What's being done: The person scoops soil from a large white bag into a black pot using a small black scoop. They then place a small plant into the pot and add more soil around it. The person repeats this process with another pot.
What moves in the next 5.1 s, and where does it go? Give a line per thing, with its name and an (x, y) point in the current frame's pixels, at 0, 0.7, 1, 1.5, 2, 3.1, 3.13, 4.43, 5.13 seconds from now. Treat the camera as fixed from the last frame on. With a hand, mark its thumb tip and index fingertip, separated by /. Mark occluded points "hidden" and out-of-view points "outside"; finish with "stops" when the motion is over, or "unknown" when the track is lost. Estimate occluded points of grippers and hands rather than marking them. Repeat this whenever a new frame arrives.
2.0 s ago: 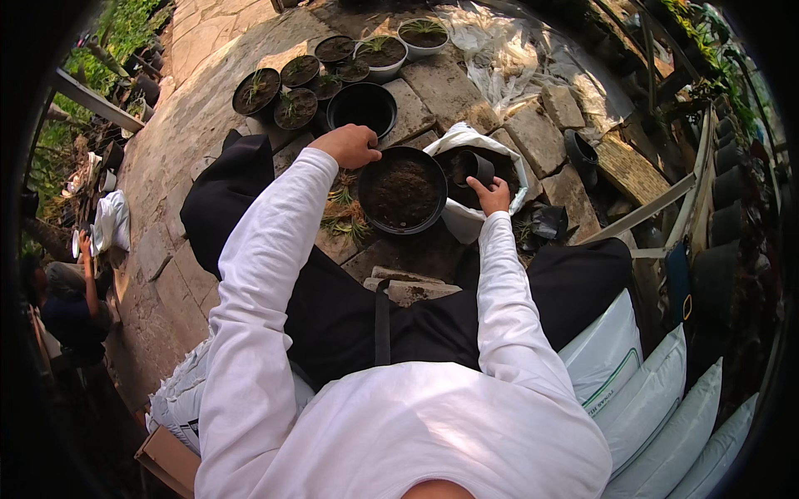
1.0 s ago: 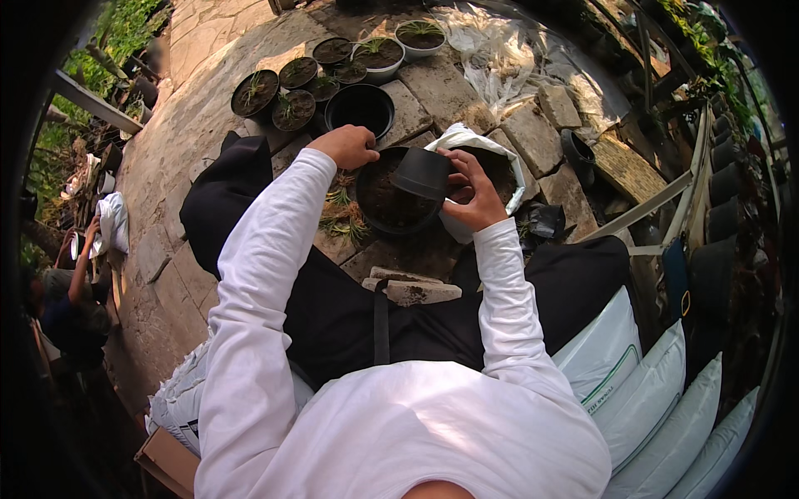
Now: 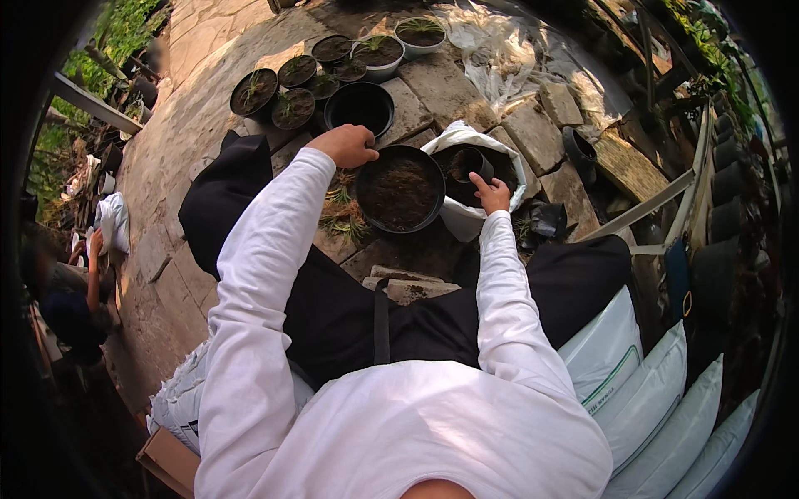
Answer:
small black plastic scoop pot: (472, 166) (446, 144) (472, 142) (460, 185) (470, 171) (502, 159) (505, 165) (505, 171) (511, 169)
right hand: (471, 174)/(490, 179) (454, 178)/(474, 136) (467, 168)/(495, 143) (453, 199)/(480, 187) (473, 177)/(491, 182) (499, 176)/(526, 154) (500, 182)/(526, 161) (502, 191)/(521, 170) (491, 172)/(531, 181)

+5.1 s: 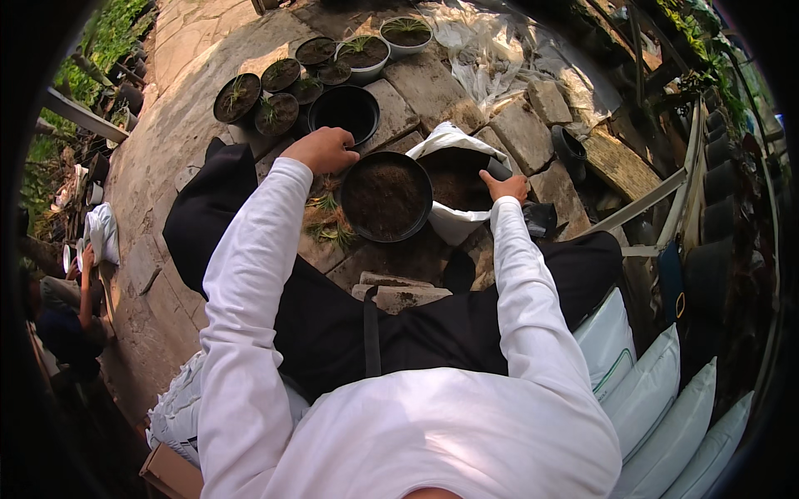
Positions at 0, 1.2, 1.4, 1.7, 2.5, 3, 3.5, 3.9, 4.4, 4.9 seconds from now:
small black plastic scoop pot: (498, 170) (483, 178) (488, 170) (493, 162) (487, 153) (434, 158) (469, 182) (475, 170) (423, 171) (476, 181)
right hand: (478, 173)/(518, 181) (477, 184)/(504, 182) (478, 183)/(504, 176) (481, 176)/(507, 171) (487, 165)/(508, 159) (452, 189)/(462, 145) (462, 194)/(488, 189) (470, 182)/(496, 175) (452, 196)/(451, 152) (469, 194)/(498, 179)

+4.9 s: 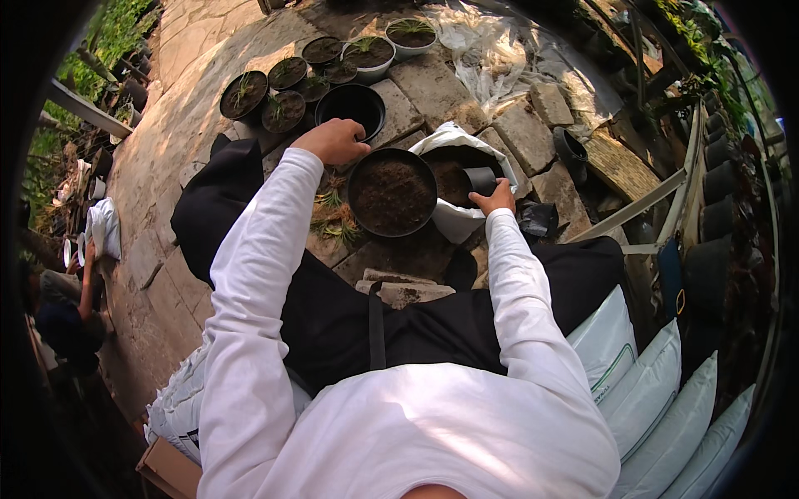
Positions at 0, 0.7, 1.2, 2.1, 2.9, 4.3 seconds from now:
small black plastic scoop pot: (479, 181) (481, 172) (450, 139) (469, 182) (476, 142) (473, 168)
right hand: (472, 193)/(501, 179) (476, 184)/(504, 177) (450, 171)/(477, 143) (461, 191)/(490, 186) (477, 159)/(499, 151) (475, 173)/(492, 178)

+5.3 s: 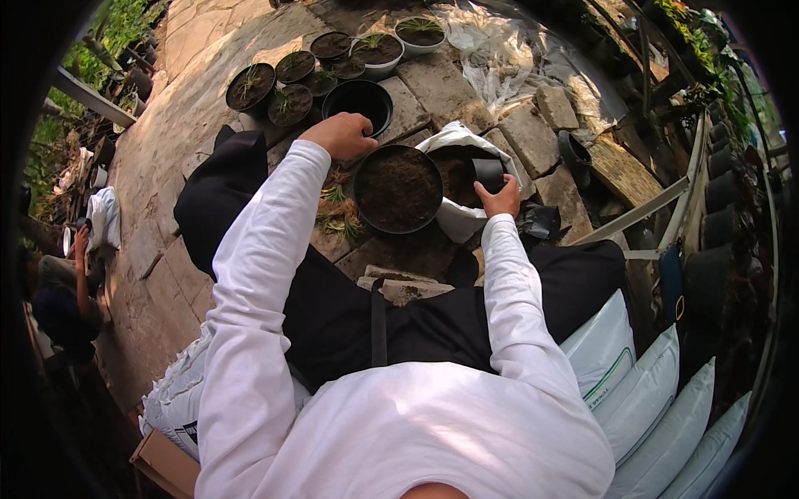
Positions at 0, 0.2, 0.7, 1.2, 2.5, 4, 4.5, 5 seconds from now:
small black plastic scoop pot: (488, 175) (470, 184) (483, 173) (450, 146) (483, 173) (466, 181) (476, 168) (418, 153)
right hand: (475, 182)/(505, 176) (464, 194)/(490, 191) (476, 183)/(503, 181) (451, 177)/(478, 149) (473, 182)/(499, 183) (464, 185)/(486, 193) (482, 172)/(495, 180) (425, 185)/(454, 144)

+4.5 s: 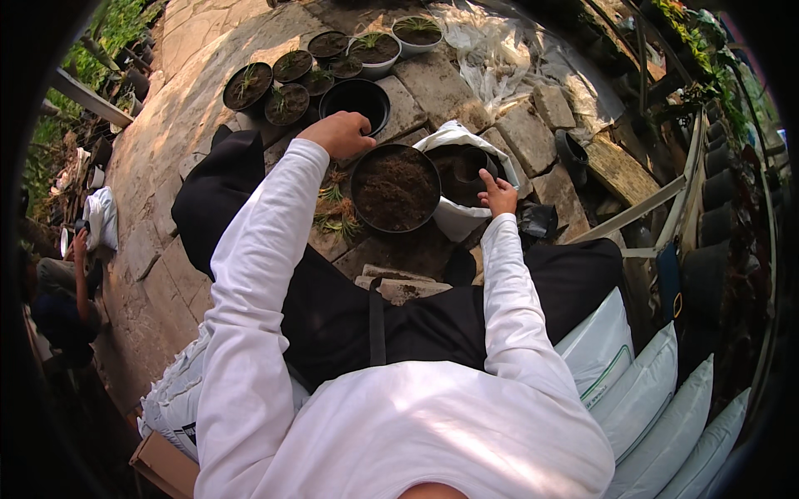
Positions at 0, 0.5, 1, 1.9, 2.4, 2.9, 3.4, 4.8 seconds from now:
small black plastic scoop pot: (476, 167) (418, 151) (491, 170) (477, 155) (474, 153) (474, 183) (469, 174) (477, 183)
right hand: (481, 171)/(494, 179) (425, 183)/(454, 143) (476, 180)/(504, 176) (483, 165)/(499, 165) (468, 177)/(497, 157) (463, 190)/(490, 189) (472, 181)/(489, 188) (463, 192)/(492, 189)

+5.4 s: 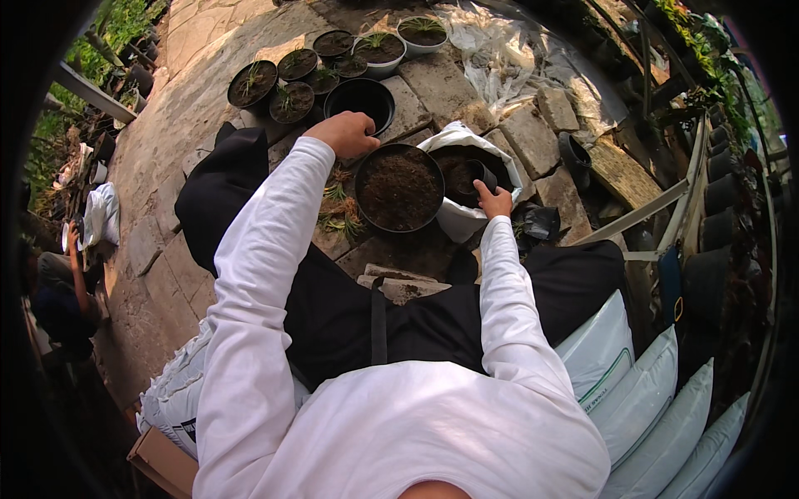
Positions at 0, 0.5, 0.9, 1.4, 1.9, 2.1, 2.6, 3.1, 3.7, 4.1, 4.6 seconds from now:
small black plastic scoop pot: (478, 176) (484, 173) (464, 147) (490, 164) (463, 180) (474, 177) (466, 147) (474, 150) (465, 182) (462, 177) (478, 159)
right hand: (475, 182)/(486, 190) (476, 181)/(500, 178) (466, 176)/(486, 147) (478, 180)/(502, 164) (461, 191)/(483, 192) (469, 186)/(493, 189) (465, 174)/(486, 151) (469, 174)/(494, 154) (461, 192)/(484, 191) (466, 185)/(486, 189) (479, 171)/(494, 174)

